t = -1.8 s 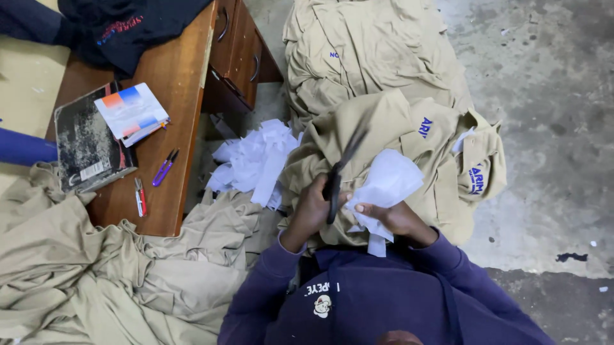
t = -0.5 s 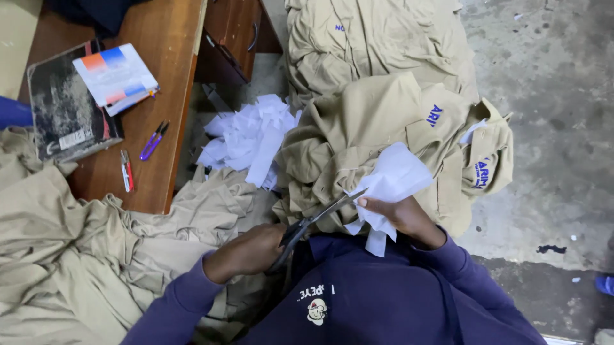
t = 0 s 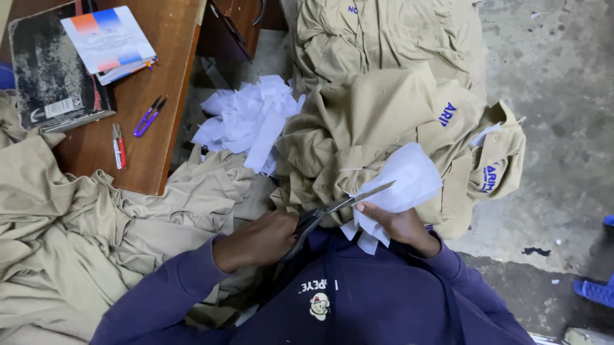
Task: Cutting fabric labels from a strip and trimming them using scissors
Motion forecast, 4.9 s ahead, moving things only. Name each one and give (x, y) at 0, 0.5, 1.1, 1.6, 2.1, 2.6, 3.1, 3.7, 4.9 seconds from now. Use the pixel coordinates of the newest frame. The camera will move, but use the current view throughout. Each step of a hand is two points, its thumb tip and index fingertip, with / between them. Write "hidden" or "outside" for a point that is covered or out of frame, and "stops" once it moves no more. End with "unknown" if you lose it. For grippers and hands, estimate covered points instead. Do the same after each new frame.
large black-handled scissors: (328, 211) (336, 211) (343, 205) (328, 202) (329, 200) (329, 189) (350, 203) (346, 189) (233, 135)
small white backing piece: (398, 187) (396, 199) (383, 213) (349, 208) (346, 205) (362, 197) (417, 187) (433, 194) (251, 112)
left hand: (295, 230)/(292, 237) (316, 237)/(306, 241) (316, 224)/(307, 233) (310, 224)/(293, 240) (320, 224)/(297, 237) (325, 226)/(310, 229) (338, 240)/(337, 235) (348, 226)/(347, 231) (243, 140)/(226, 135)
right hand: (358, 211)/(359, 196) (342, 220)/(357, 207) (344, 207)/(354, 185) (335, 194)/(335, 182) (343, 183)/(338, 177) (355, 184)/(350, 177) (423, 209)/(410, 223) (456, 234)/(433, 225) (375, 164)/(369, 161)

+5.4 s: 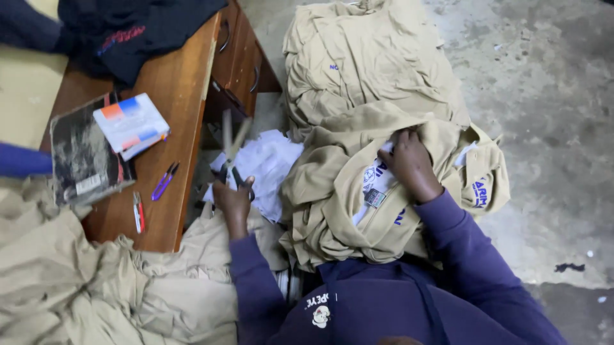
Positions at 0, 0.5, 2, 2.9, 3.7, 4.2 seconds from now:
large black-handled scissors: (230, 161) (334, 173) (320, 185) (331, 203) (392, 226) (354, 230)
khaki embroidered polo shirt: (365, 182) (362, 196) (370, 195) (366, 190) (361, 188) (367, 186)
large white backing offcut: hidden hidden (399, 159) (397, 171) (393, 160) (440, 166)
left hand: (251, 180)/(228, 181) (353, 191)/(342, 178) (346, 213)/(341, 204) (356, 233)/(349, 219) (357, 223)/(363, 212) (366, 268)/(354, 246)
right hand: (377, 153)/(400, 138) (361, 180)/(369, 188) (395, 280)/(380, 270) (447, 144)/(449, 139) (439, 112)/(446, 101) (381, 217)/(377, 209)

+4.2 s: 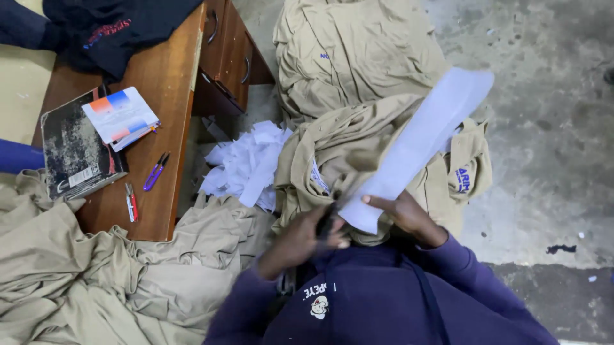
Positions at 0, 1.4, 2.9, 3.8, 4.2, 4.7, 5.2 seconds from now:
large black-handled scissors: (336, 209) (355, 213) (350, 200) (339, 157) (309, 182) (334, 172) (300, 109)
khaki embroidered polo shirt: (350, 168) (347, 169) (346, 167) (337, 171) (360, 173) stops
large white backing offcut: (420, 144) (424, 152) (406, 162) (375, 154) (397, 145) (412, 116) (372, 82)
left hand: (348, 245)/(336, 225) (342, 249)/(328, 258) (358, 223)/(345, 235) (344, 185)/(336, 188) (318, 207)/(311, 213) (328, 206)/(323, 206) (325, 113)/(313, 108)
right hand: (365, 197)/(360, 190) (368, 219)/(364, 211) (363, 229)/(363, 227) (335, 213)/(338, 194) (453, 153)/(451, 145) (438, 137)/(444, 111) (363, 101)/(389, 48)

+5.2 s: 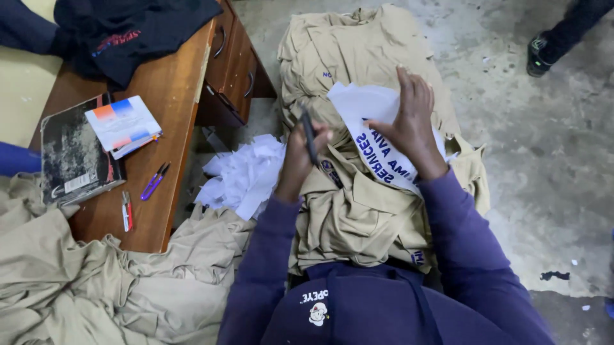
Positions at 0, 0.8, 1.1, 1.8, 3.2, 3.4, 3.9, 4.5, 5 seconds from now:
large black-handled scissors: (308, 129) (354, 122) (350, 114) (350, 210) (332, 208) (322, 213) (309, 232) (322, 232) (325, 233)
khaki embroidered polo shirt: (365, 196) (364, 192) (369, 198) (359, 184) (356, 192) stops
large white backing offcut: (379, 107) (420, 150) (425, 147) (433, 143) (418, 186) (406, 194) (414, 201) (400, 202) (401, 205)
left hand: (332, 135)/(320, 129) (380, 156)/(375, 139) (375, 156)/(381, 136) (343, 243)/(332, 242) (299, 231)/(297, 213) (287, 219)/(283, 207) (274, 261)/(272, 249) (287, 252)/(285, 244) (290, 255)/(284, 248)
right hand: (369, 125)/(397, 77) (379, 147)/(382, 126) (375, 156)/(384, 142) (413, 148)/(411, 153) (399, 196)/(400, 203) (402, 182)/(382, 182) (372, 216)/(374, 223) (366, 234)/(367, 228) (365, 234)/(367, 228)

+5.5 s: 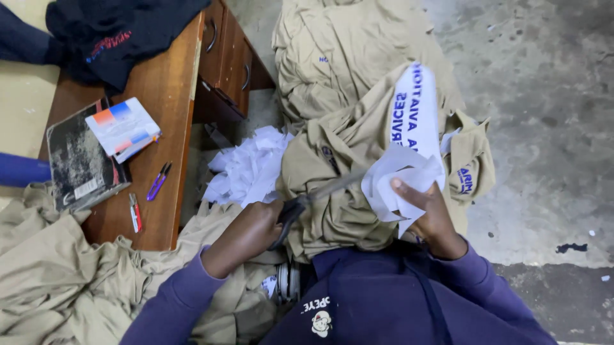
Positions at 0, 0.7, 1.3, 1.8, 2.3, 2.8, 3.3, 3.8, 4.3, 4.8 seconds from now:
large black-handled scissors: (307, 199) (231, 156) (339, 88) (342, 72) (217, 147) (302, 179) (334, 186) (313, 187) (333, 203) (328, 255)
khaki embroidered polo shirt: (360, 168) (361, 176) (351, 179) (358, 180) (337, 115) (351, 164) (358, 163) (365, 165) (367, 173) (362, 171)
large white backing offcut: (398, 187) (259, 162) (254, 170) stops
narrow white backing strip: hidden hidden hidden hidden hidden (371, 145) (389, 150) (410, 162) (402, 164) (408, 160)
left hand: (285, 228)/(281, 217) (239, 165)/(229, 153) (344, 116)/(331, 96) (356, 115)/(355, 94) (316, 173)/(303, 142) (334, 192)/(313, 182) (358, 204)/(347, 195) (341, 208)/(335, 210) (359, 227)/(349, 222) (334, 274)/(330, 267)
right hand: (392, 180)/(392, 170) (446, 137)/(444, 136) (374, 191)/(384, 184) (381, 230)/(383, 220) unknown

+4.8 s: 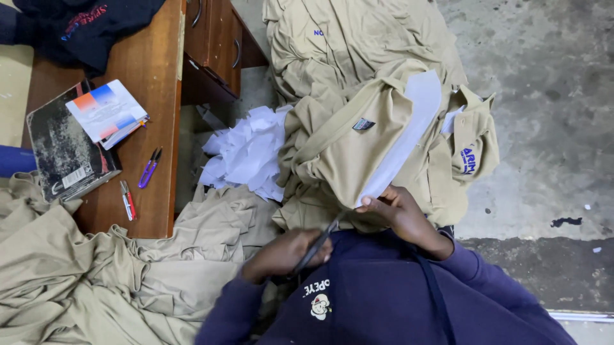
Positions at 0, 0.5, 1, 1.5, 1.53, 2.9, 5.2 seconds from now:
large black-handled scissors: (324, 236) (306, 248) (320, 231) (340, 215) (341, 213) (354, 184) (254, 199)
khaki embroidered polo shirt: (359, 149) (358, 152) (356, 154) (353, 156) (352, 156) (349, 152) outside
narrow white backing strip: (407, 137) (401, 139) (392, 144) (387, 160) (387, 161) (388, 171) (333, 199)
left hand: (331, 255)/(326, 248) (293, 283)/(287, 283) (312, 260)/(305, 261) (341, 244)/(324, 254) (342, 246)/(326, 256) (328, 219)/(319, 215) (256, 215)/(261, 191)
right hand: (364, 203)/(360, 207) (357, 199)/(349, 198) (351, 213)/(346, 214) (346, 230)/(339, 229) (345, 231)/(339, 230) (380, 186)/(383, 173) (342, 157)/(350, 148)

